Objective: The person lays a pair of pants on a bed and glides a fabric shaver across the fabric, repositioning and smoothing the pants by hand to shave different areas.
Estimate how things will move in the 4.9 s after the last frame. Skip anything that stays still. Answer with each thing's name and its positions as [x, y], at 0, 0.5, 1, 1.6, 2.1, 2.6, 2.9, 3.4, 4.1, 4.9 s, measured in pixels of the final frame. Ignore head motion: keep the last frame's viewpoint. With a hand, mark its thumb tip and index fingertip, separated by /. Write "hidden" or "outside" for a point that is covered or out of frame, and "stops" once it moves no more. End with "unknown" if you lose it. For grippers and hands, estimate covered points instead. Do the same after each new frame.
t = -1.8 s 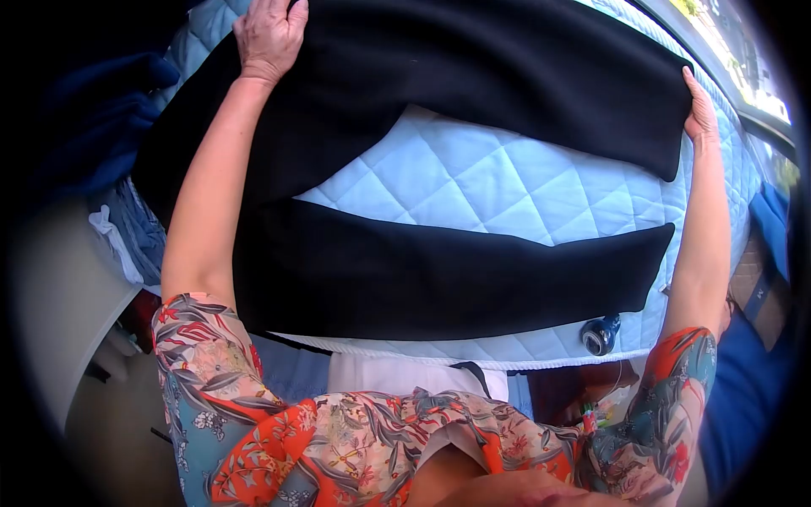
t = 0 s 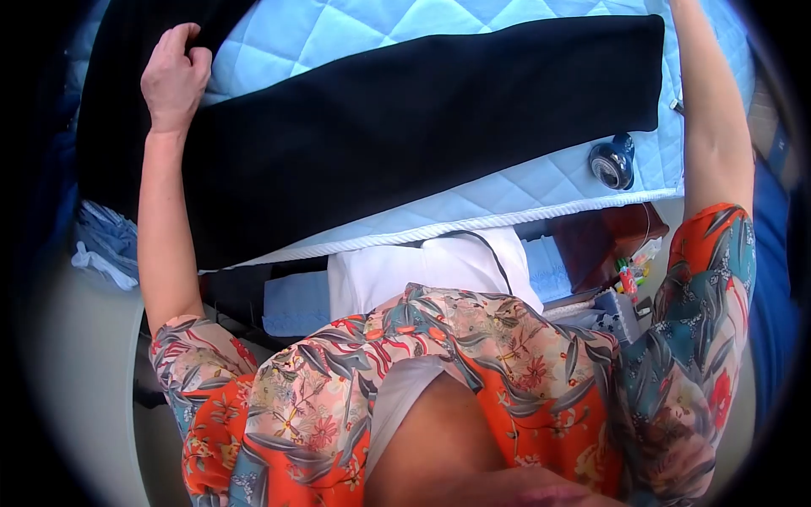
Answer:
black pants: hidden [322, 143] [380, 102] [388, 84] [346, 110] [261, 137] [249, 139] [322, 144] [348, 98] [267, 104]

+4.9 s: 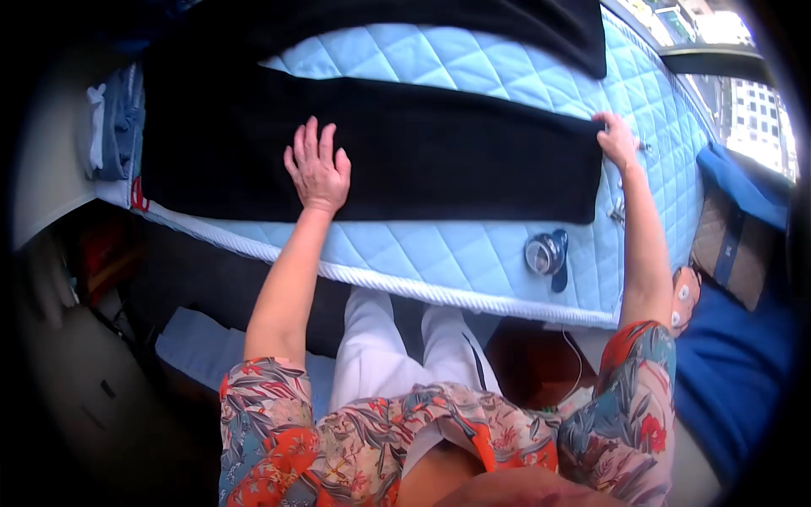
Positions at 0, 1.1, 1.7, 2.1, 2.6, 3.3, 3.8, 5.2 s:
black pants: [317, 108] [383, 142] stops
blue fabric shaver: [549, 256] [548, 253] [508, 280] [564, 260] [532, 178] [570, 219] [588, 221] [431, 106]
right hand: [602, 136]/[595, 120] [549, 270]/[558, 264] [514, 277]/[506, 289] [585, 258]/[565, 269] [541, 164]/[538, 187] [585, 211]/[576, 230] [604, 213]/[593, 230] [452, 101]/[467, 123]

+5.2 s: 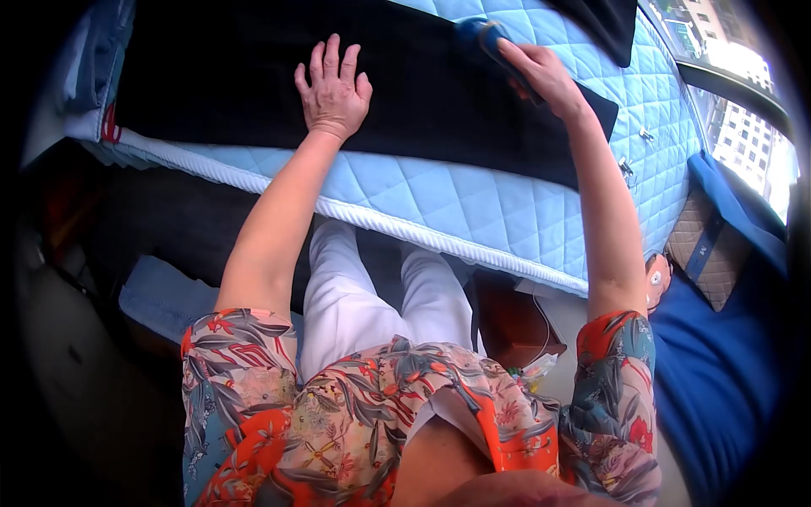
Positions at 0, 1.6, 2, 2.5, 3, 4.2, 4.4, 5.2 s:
blue fabric shaver: [487, 43] [499, 109] [271, 124] [286, 130] [347, 127] [284, 131] [509, 160] [604, 180]
left hand: [362, 76]/[356, 45] [177, 47]/[174, 42] [150, 126]/[152, 132] [148, 130]/[143, 148] [150, 131]/[145, 150] [148, 123]/[145, 135] [146, 124]/[141, 139] [239, 104]/[223, 86]
right hand: [503, 45]/[506, 71] [517, 120]/[521, 148] [272, 128]/[302, 139] [277, 134]/[311, 138] [336, 130]/[370, 145] [283, 143]/[321, 139] [516, 168]/[523, 187] [606, 183]/[602, 198]

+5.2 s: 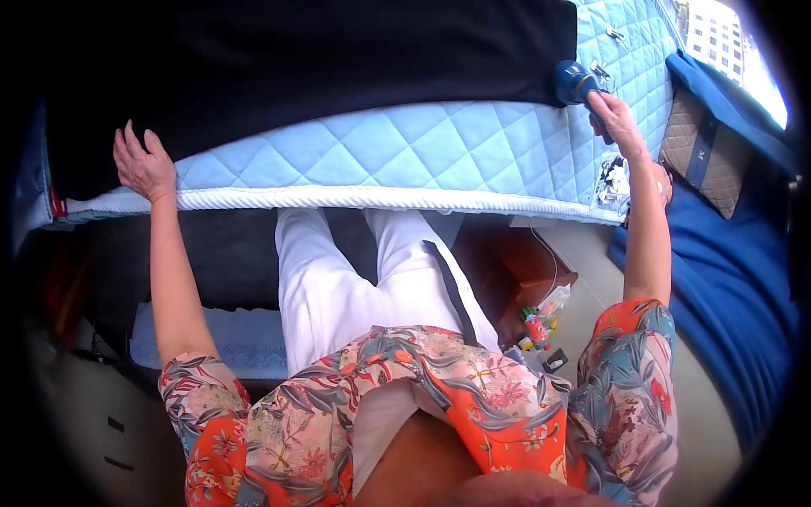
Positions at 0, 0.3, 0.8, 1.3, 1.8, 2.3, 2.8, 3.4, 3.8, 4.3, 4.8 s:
blue fabric shaver: [579, 86] [577, 53] outside [458, 24] [325, 12] [315, 85] [165, 122] [206, 140] [120, 47] [116, 26] [80, 93]
right hand: [582, 89]/[582, 108] [587, 63]/[579, 81] [381, 1]/[407, 22] [453, 20]/[478, 51] [326, 7]/[359, 29] [316, 85]/[349, 111] [154, 138]/[198, 128] [194, 154]/[236, 146] [112, 67]/[150, 58] [110, 46]/[148, 38] [75, 106]/[105, 92]

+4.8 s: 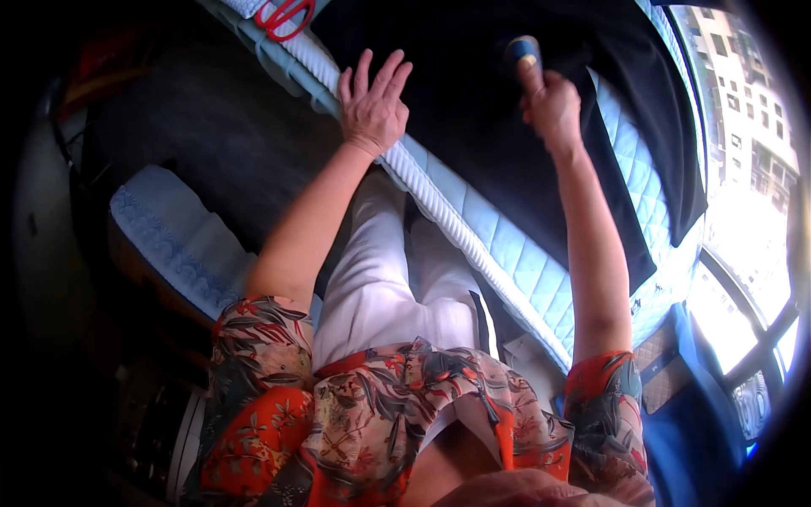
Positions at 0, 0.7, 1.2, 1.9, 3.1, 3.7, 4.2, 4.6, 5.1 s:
black pants: [513, 108] [474, 36] [528, 45] [532, 68] [536, 65] [521, 70] [547, 97] [529, 90] [553, 109]
blue fabric shaver: [523, 56] outside [463, 1] [578, 33] outside [670, 69] [681, 140] [666, 132] [667, 137]
left hand: [392, 98]/[409, 63] [352, 7]/outside [353, 12]/outside [354, 12]/outside outside outside [575, 72]/[582, 74] [583, 49]/[589, 54] [625, 120]/[626, 125]
right hand: [521, 62]/[527, 93] [495, 7]/[504, 39] [455, 11]/[473, 50] [572, 27]/[571, 61] outside/[594, 16] [670, 64]/[665, 87] [687, 139]/[679, 160] [675, 143]/[668, 159] [677, 150]/[668, 163]

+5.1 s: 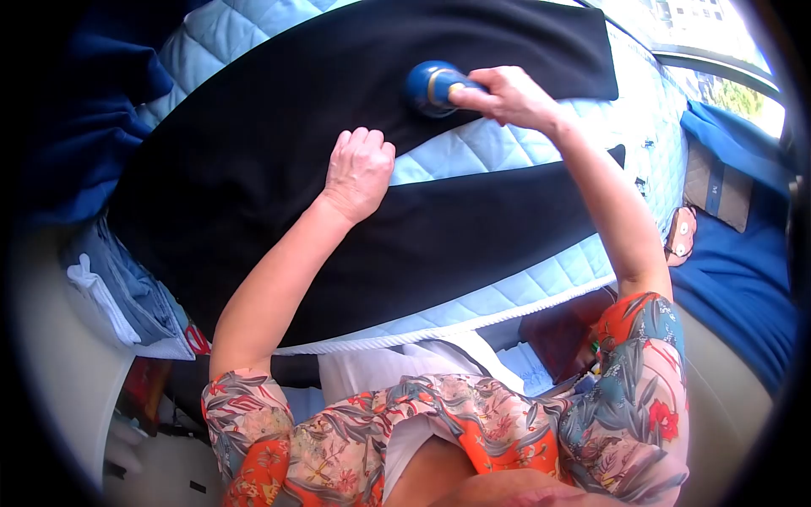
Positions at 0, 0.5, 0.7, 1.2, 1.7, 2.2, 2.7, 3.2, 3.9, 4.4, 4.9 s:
blue fabric shaver: [438, 89] [442, 60] [492, 29] [503, 37] [540, 31] [618, 78] [603, 60] [616, 61] [577, 74] [520, 65] [424, 81]
left hand: [378, 159]/[384, 161] [346, 71]/[343, 53] [321, 65]/[316, 37] stops
right hand: [461, 91]/[481, 101] [462, 68]/[483, 78] [511, 33]/[525, 52] [529, 32]/[536, 52] [551, 51]/[557, 60] [620, 80]/[624, 98] [617, 60]/[620, 77] [626, 60]/[624, 75] [578, 77]/[587, 96] [531, 67]/[549, 86] [450, 90]/[467, 94]

